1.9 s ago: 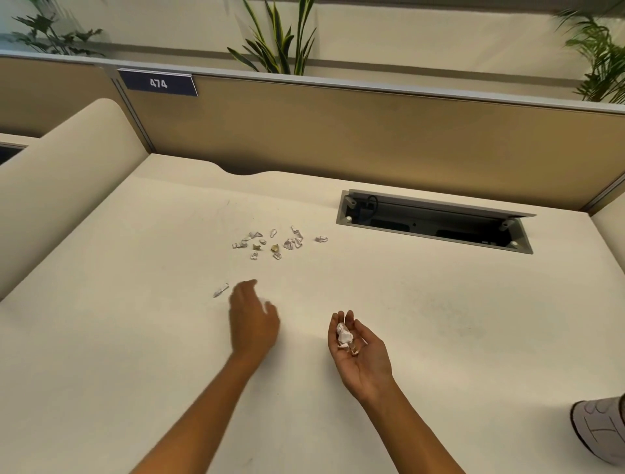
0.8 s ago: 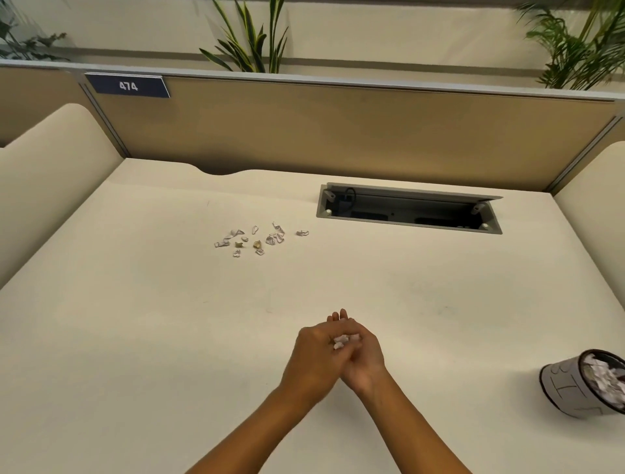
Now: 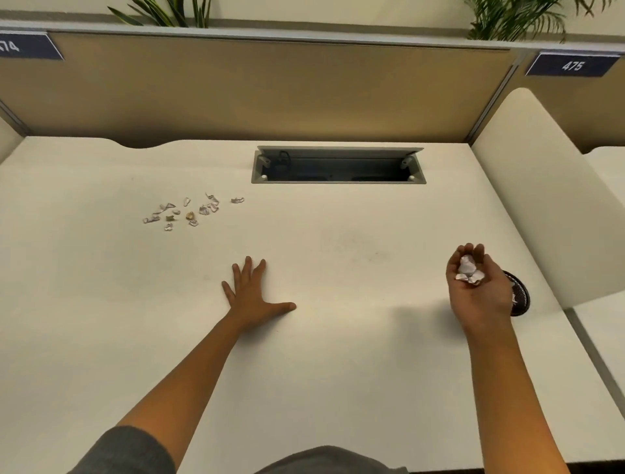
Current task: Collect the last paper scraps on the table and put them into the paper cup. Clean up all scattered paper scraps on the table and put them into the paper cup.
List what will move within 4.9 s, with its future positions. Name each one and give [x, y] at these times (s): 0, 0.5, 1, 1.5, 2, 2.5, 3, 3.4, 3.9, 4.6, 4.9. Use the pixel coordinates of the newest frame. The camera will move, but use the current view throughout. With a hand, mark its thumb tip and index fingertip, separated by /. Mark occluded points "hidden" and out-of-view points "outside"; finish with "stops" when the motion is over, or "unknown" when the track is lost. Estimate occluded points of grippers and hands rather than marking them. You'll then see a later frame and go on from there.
handful of crumpled white paper: [469, 271] [501, 289] hidden hidden hidden hidden hidden hidden hidden hidden hidden
bunch of small white paper scraps: [163, 213] [163, 213] [163, 213] [163, 213] [163, 213] [163, 213] [169, 207] [177, 212] [187, 226] [235, 259] [315, 268]
bunch of small white paper scraps: [209, 206] [209, 206] [209, 206] [209, 206] [209, 206] [209, 206] [209, 206] [205, 209] [195, 226] [276, 249] [347, 257]
crumpled yellowish paper scrap: [190, 216] [190, 216] [190, 216] [190, 216] [190, 216] [190, 216] [190, 216] [183, 213] [189, 229] [198, 249] [198, 249]
left hand: [295, 305]/[261, 260] [293, 305]/[261, 261] [294, 306]/[261, 261] [291, 305]/[261, 260] [272, 303]/[260, 269] [191, 253]/[188, 232] [196, 222]/[156, 198] [183, 217]/[181, 202] [176, 228]/[184, 235] [237, 258]/[237, 259] [315, 265]/[313, 270]
right hand: [482, 256]/[482, 248] [528, 271]/[511, 258] [501, 291]/[495, 285] [504, 286]/[492, 279] [420, 251]/[417, 237] [277, 248]/[272, 237] [211, 228]/[238, 195] [194, 223]/[209, 188] [209, 226]/[205, 231] [272, 251]/[269, 250] [344, 254]/[341, 252]

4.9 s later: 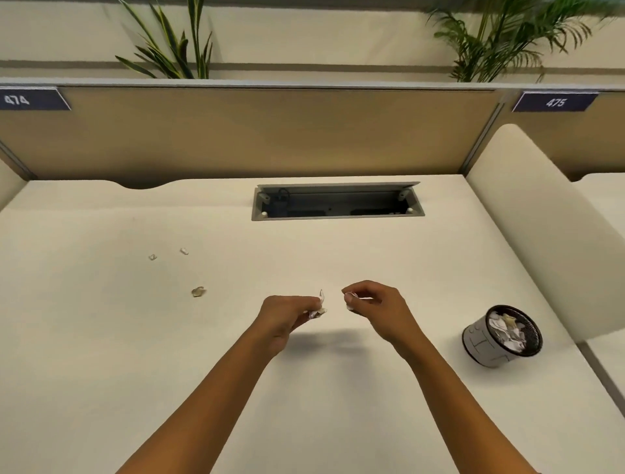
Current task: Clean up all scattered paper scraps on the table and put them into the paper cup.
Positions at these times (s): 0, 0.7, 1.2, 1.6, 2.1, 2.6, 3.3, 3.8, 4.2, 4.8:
bunch of small white paper scraps: [318, 310] [506, 321] [515, 320] hidden hidden hidden hidden hidden hidden hidden
bunch of small white paper scraps: [351, 299] [522, 315] [526, 319] [504, 321] hidden hidden hidden hidden hidden hidden
crumpled yellowish paper scrap: [198, 291] [198, 291] [198, 291] [198, 291] [198, 291] [198, 291] [198, 291] [198, 291] [218, 293] [247, 294]
small white paper scrap: hidden hidden [475, 368] [475, 368] [477, 353] [478, 336] [502, 325] hidden hidden hidden
left hand: [318, 308]/[317, 312] [501, 326]/[499, 324] [505, 308]/[503, 312] [467, 296]/[473, 302] [446, 379]/[468, 365] [473, 333]/[474, 325] [390, 310]/[399, 306] [231, 297]/[231, 279] [192, 305]/[202, 289] [257, 295]/[264, 289]
right hand: [348, 296]/[344, 294] [519, 312]/[518, 307] [530, 317]/[523, 308] [504, 320]/[506, 317] [527, 314]/[521, 308] [476, 336]/[470, 322] [506, 321]/[505, 321] [496, 286]/[505, 281] [369, 284]/[367, 277] [262, 289]/[243, 293]

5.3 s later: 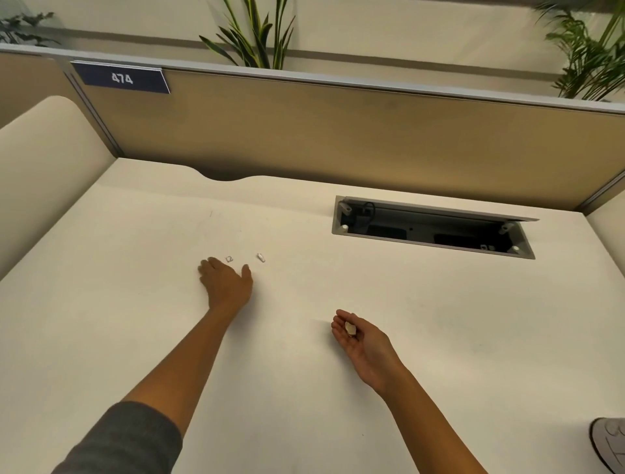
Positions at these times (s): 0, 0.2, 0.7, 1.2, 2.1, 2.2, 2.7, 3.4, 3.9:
crumpled yellowish paper scrap: [351, 328] [355, 330] [356, 339] [371, 358] [484, 414] [510, 420] outside hidden hidden
tiny square white paper scrap: [228, 258] hidden hidden hidden [473, 417] [497, 420] outside hidden hidden
small oblong white paper scrap: [261, 257] hidden hidden hidden [477, 419] [500, 422] outside hidden hidden
left hand: [245, 266]/[210, 262] [259, 257]/[231, 253] [265, 283]/[274, 285] [345, 337]/[360, 334] [436, 421]/[395, 347] [440, 433]/[396, 348] [430, 440]/[393, 351] [428, 438]/[393, 350] [420, 427]/[383, 348]
right hand: [346, 318]/[336, 317] [352, 318]/[341, 317] [349, 329]/[340, 327] [372, 347]/[360, 345] [487, 407]/[474, 396] [520, 411]/[505, 397] outside outside outside

